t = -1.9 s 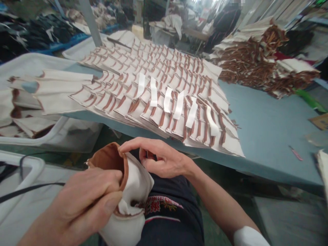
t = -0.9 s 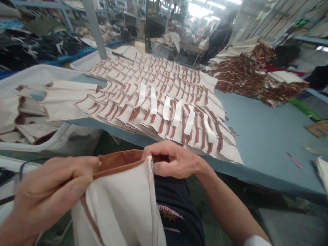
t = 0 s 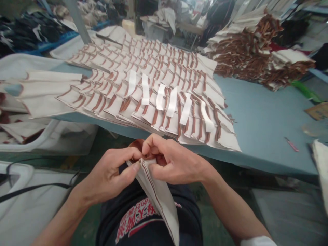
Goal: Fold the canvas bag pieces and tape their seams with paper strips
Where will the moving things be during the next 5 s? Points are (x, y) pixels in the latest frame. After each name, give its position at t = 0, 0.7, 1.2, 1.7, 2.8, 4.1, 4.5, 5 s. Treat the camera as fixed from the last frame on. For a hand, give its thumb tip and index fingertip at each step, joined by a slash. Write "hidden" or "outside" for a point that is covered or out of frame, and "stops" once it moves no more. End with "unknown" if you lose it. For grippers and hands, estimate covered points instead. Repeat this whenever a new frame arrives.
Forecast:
cream canvas bag piece with brown lining: (156, 188) (155, 182) (153, 183) (151, 188) (150, 176) (143, 193) (145, 191) (144, 189)
left hand: (139, 161)/(142, 171) (142, 161)/(140, 177) (138, 159)/(137, 174) (138, 164)/(138, 176) (140, 167)/(143, 178) (138, 174)/(132, 186) (133, 169)/(134, 176) (129, 168)/(132, 182)
right hand: (148, 173)/(146, 158) (141, 178)/(151, 163) (134, 173)/(149, 164) (140, 168)/(149, 167) (150, 170)/(149, 168) (141, 182)/(147, 174) (141, 174)/(142, 171) (141, 170)/(141, 169)

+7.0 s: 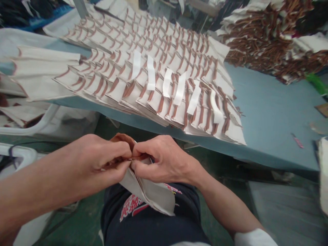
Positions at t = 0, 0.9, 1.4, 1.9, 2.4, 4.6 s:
cream canvas bag piece with brown lining: (142, 183) (131, 174) (135, 174) (131, 177) (135, 182) (132, 172)
left hand: (122, 157)/(118, 167) (112, 158)/(134, 163) (108, 159)/(137, 157) (128, 153)/(127, 168) (125, 155)/(124, 163) (119, 148)/(113, 163)
right hand: (137, 163)/(144, 168) (131, 157)/(137, 158) (132, 156)/(135, 157) (143, 162)/(142, 163) (135, 163)/(135, 165) (115, 130)/(148, 137)

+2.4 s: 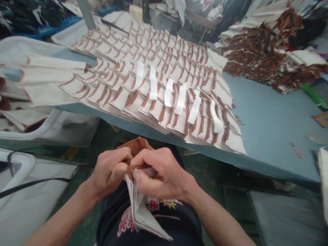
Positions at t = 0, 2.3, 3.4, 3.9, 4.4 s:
cream canvas bag piece with brown lining: (137, 195) (135, 185) hidden hidden (130, 160)
white paper strip: (139, 74) (139, 74) (139, 74) (133, 73) (120, 110)
left hand: (128, 167)/(126, 173) (123, 159)/(116, 174) unknown
right hand: (139, 175)/(138, 177) (121, 143)/(151, 148) (138, 68)/(145, 67) (130, 62)/(134, 65) (118, 99)/(135, 121)

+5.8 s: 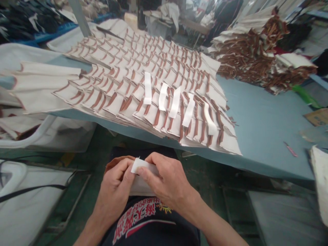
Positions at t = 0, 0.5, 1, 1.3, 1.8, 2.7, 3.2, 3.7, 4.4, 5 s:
cream canvas bag piece with brown lining: (137, 184) (135, 191) (137, 189) (136, 191) (135, 189) (136, 185) (134, 183) (142, 199) (140, 200) (143, 202)
white paper strip: (141, 165) (139, 174) (138, 174) (137, 176) (137, 176) (139, 176) (144, 188) (139, 188) (150, 204) (150, 206)
left hand: (135, 164)/(139, 175) (134, 168)/(132, 182) (135, 163)/(138, 174) (136, 165)/(138, 179) (134, 163)/(136, 180) (137, 177)/(136, 179) (132, 182)/(140, 180) (130, 179)/(134, 183) (133, 189)/(138, 186) (126, 190)/(128, 182)
right hand: (137, 167)/(142, 170) (136, 170)/(142, 175) (140, 172)/(144, 177) (138, 172)/(144, 177) (136, 173)/(143, 177) (135, 175)/(143, 177) (128, 179)/(143, 181) (135, 170)/(143, 182) (135, 189)/(143, 183) (132, 191)/(141, 187)

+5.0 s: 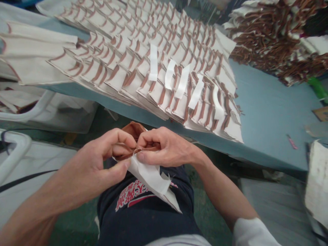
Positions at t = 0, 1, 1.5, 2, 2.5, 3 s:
cream canvas bag piece with brown lining: (146, 171) (147, 171) (146, 169) (143, 173) (141, 168) (137, 172)
white paper strip: (153, 175) (154, 179) (154, 179) (154, 182) (152, 181) (150, 190)
left hand: (129, 160)/(132, 153) (137, 160)/(139, 163) (132, 162)/(147, 160) (134, 156)/(132, 170) (137, 160)/(127, 177) (134, 166)/(128, 182)
right hand: (136, 160)/(144, 158) (138, 163)/(146, 165) (143, 161)/(145, 163) (149, 163)/(145, 166) (140, 159)/(143, 166) (122, 170)/(150, 171)

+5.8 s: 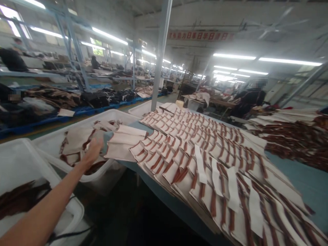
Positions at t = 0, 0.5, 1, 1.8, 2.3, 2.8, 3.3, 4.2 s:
cream canvas bag piece with brown trim: (125, 143) (132, 160) (151, 206) outside outside outside outside outside

